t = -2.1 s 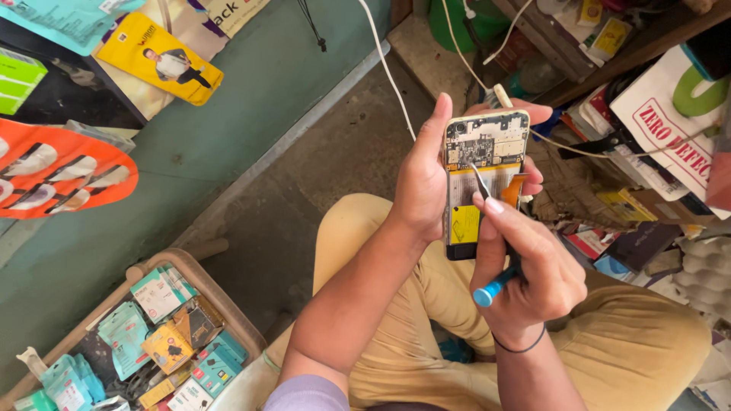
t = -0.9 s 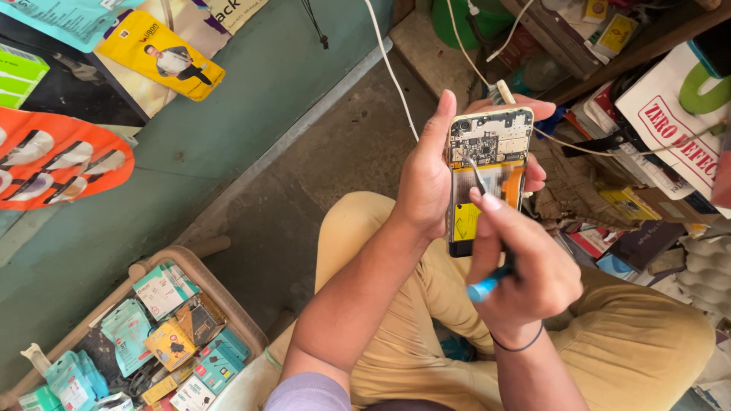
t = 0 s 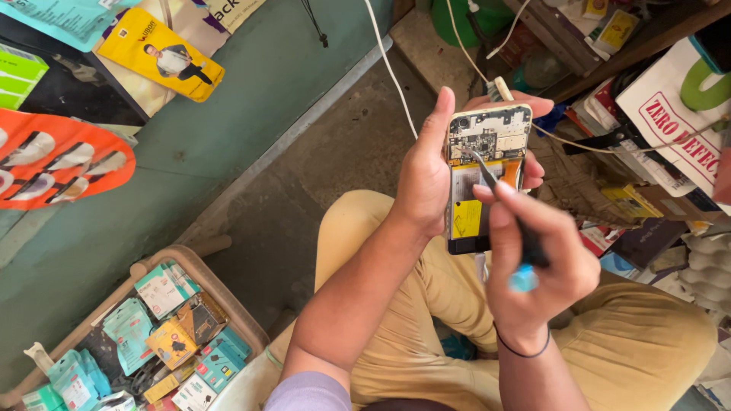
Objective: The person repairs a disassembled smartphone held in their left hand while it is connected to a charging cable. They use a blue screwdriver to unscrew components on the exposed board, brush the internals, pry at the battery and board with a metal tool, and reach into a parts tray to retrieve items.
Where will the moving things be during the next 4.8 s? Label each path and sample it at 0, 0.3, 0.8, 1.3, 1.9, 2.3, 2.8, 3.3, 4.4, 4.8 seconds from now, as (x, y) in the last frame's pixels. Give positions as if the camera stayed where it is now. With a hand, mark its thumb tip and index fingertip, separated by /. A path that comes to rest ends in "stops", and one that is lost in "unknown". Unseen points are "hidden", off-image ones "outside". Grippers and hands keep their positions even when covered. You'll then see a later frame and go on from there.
curved metal tweezers: (495, 187) (497, 186) (511, 202) (502, 211) (480, 190) (473, 192) (480, 193) (582, 200) (594, 168) (599, 162)
blue screwdriver: (525, 274) (529, 275) (540, 281) (525, 279) (518, 279) (485, 275) (494, 274) (677, 266) (670, 231) (679, 218)
right hand: (505, 197)/(510, 188) (512, 196)/(516, 187) (511, 206)/(517, 202) (499, 208)/(503, 204) (500, 214)/(496, 200) (491, 228)/(484, 201) (505, 224)/(489, 202) (589, 213)/(604, 202) (601, 173)/(618, 177) (605, 166)/(623, 170)

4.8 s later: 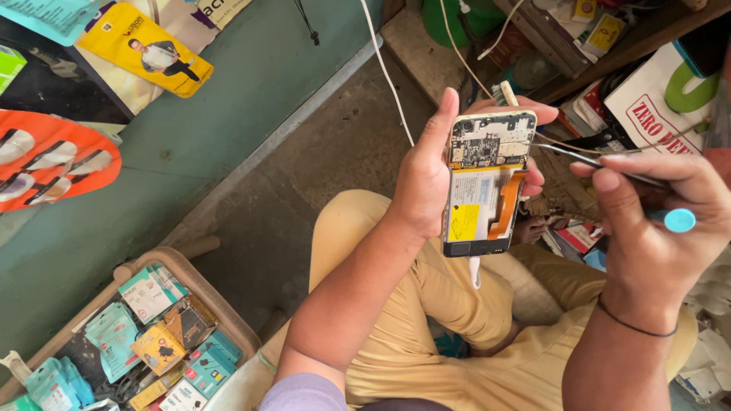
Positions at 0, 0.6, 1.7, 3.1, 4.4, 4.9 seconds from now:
curved metal tweezers: (594, 163) (563, 143) (569, 157) (527, 204) (512, 197) (510, 196)
blue screwdriver: (672, 218) (640, 164) (639, 204) (533, 276) (506, 273) (502, 270)
left hand: (442, 90)/(531, 116) (443, 90)/(531, 116) (437, 88)/(525, 109) (432, 92)/(518, 104) unknown
right hand: (600, 166)/(617, 171) (581, 151)/(598, 144) (593, 173)/(604, 167) (531, 210)/(552, 228) (504, 213)/(525, 221) (503, 210)/(520, 219)

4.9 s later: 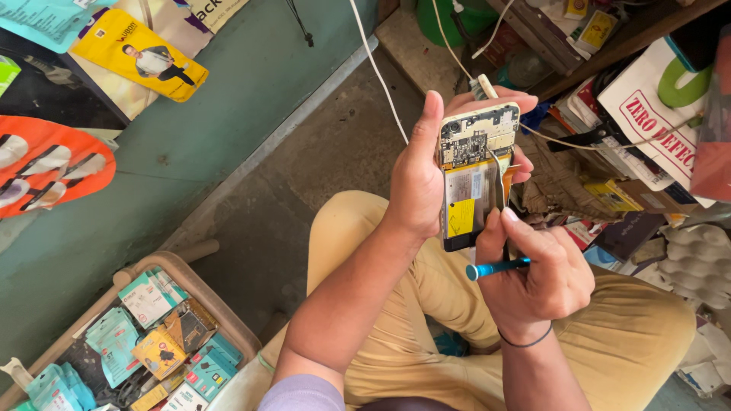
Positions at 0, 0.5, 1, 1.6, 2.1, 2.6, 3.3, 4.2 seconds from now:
disassembled smartphone: (477, 176) (477, 177) (477, 178) (478, 178) (477, 178) (477, 179) (484, 190) (484, 189)
curved metal tweezers: (503, 194) (501, 197) (502, 194) (503, 194) (503, 195) (513, 198) (582, 187) (565, 174)
blue screwdriver: (496, 268) (496, 271) (494, 268) (493, 267) (496, 269) (518, 270) (641, 247) (607, 243)
left hand: (425, 93)/(509, 104) (424, 93)/(506, 107) (426, 94)/(510, 107) (426, 94)/(509, 108) (426, 93)/(510, 106) (428, 92)/(513, 107) (440, 94)/(529, 122) (442, 96)/(529, 122)
right hand: (497, 208)/(513, 217) (497, 209)/(512, 219) (495, 210)/(512, 219) (497, 207)/(512, 219) (499, 210)/(513, 220) (513, 214)/(532, 216) (607, 190)/(607, 192) (613, 177)/(600, 174)

